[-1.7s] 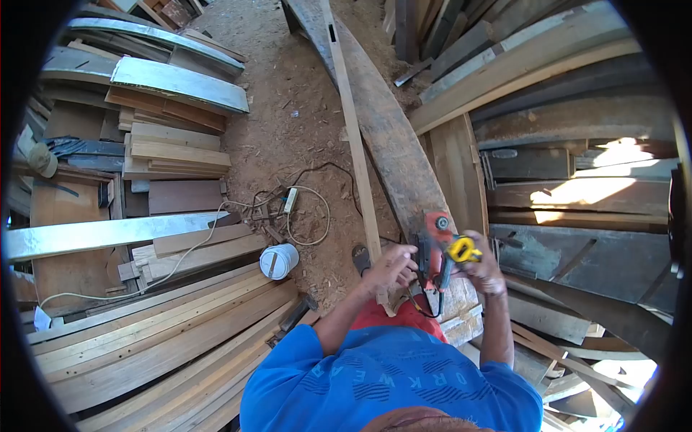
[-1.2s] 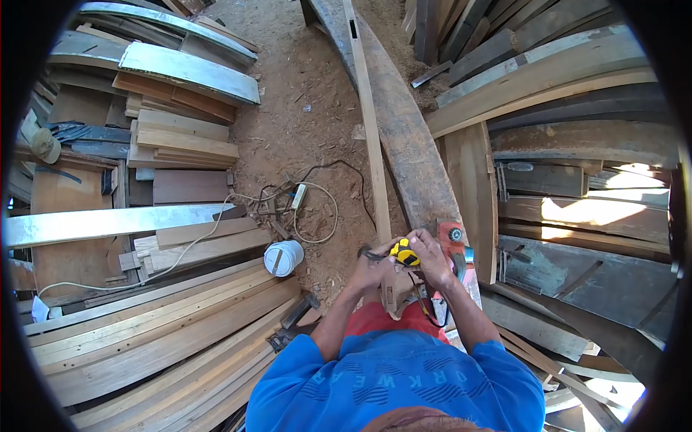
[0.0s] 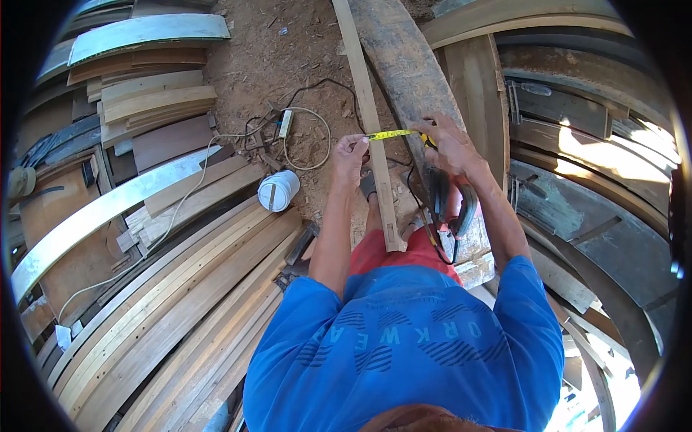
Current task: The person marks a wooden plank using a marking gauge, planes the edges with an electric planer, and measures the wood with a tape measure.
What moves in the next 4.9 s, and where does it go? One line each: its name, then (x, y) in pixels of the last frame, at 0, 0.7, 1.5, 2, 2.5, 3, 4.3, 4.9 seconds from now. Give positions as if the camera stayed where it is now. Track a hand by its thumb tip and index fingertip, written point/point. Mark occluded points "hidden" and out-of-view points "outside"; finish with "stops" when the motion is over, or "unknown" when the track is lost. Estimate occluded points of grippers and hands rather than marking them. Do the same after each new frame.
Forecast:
yellow and black tape measure: (428, 138) (424, 142) (486, 235) (481, 243) stops
long pale mortised wooden plank: (362, 84) (362, 84) (336, 36) (308, 50) (312, 63) (331, 51) hidden hidden
left hand: (366, 138)/(363, 138) (367, 139)/(359, 135) (368, 174)/(346, 144) (321, 174)/(314, 169) (313, 163)/(317, 172) (354, 154)/(376, 162) unknown
right hand: (433, 150)/(414, 125) (424, 150)/(411, 125) (475, 235)/(492, 222) (474, 178)/(483, 165) (341, 213)/(349, 206) (372, 215)/(389, 200) unknown

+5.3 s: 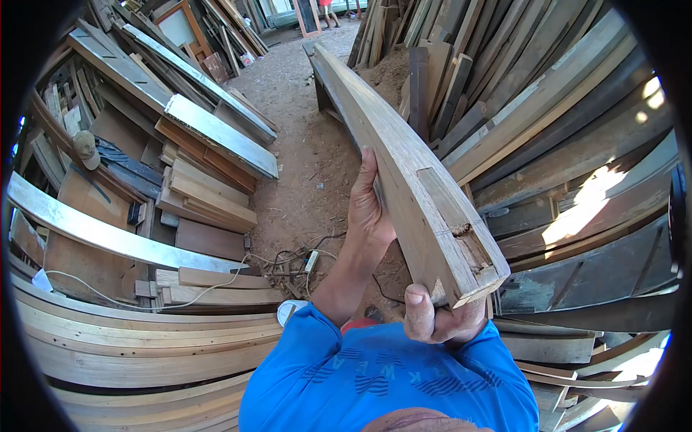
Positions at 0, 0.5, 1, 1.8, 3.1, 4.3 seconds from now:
long pale mortised wooden plank: (387, 140) (380, 154) (386, 188) (374, 216) (401, 225) (404, 209)
red electric planer: (444, 282) (444, 282) (444, 282) (444, 282) (457, 287) (443, 242)
left hand: (370, 155)/(397, 149) (364, 162)/(405, 169) (408, 246)/(410, 245) (395, 260)/(359, 246) (397, 258)/(396, 264) (419, 270)/(411, 253)
right hand: (410, 300)/(451, 240) (413, 307)/(452, 277) (437, 288)/(433, 283) (397, 299)/(410, 305) (454, 295)/(457, 294) (453, 236)/(447, 244)

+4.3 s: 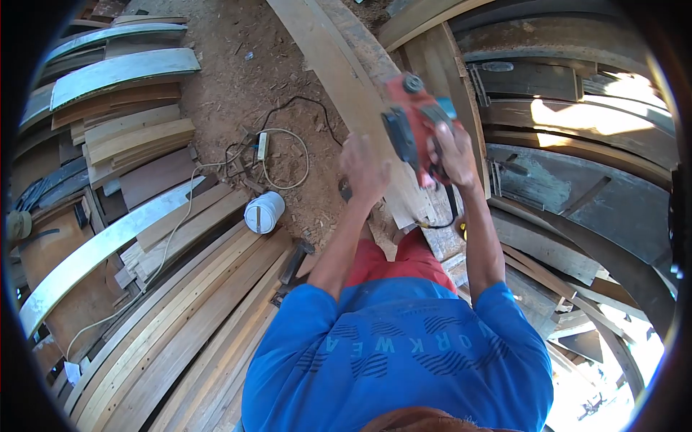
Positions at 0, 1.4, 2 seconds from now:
long pale mortised wooden plank: (341, 81) (338, 59) (318, 46)
red electric planer: (419, 124) (445, 169) (371, 89)
left hand: (387, 160)/(371, 137) (368, 95)/(356, 71) (384, 246)/(388, 239)
right hand: (437, 122)/(427, 131) (465, 196)/(446, 190) (400, 117)/(399, 135)

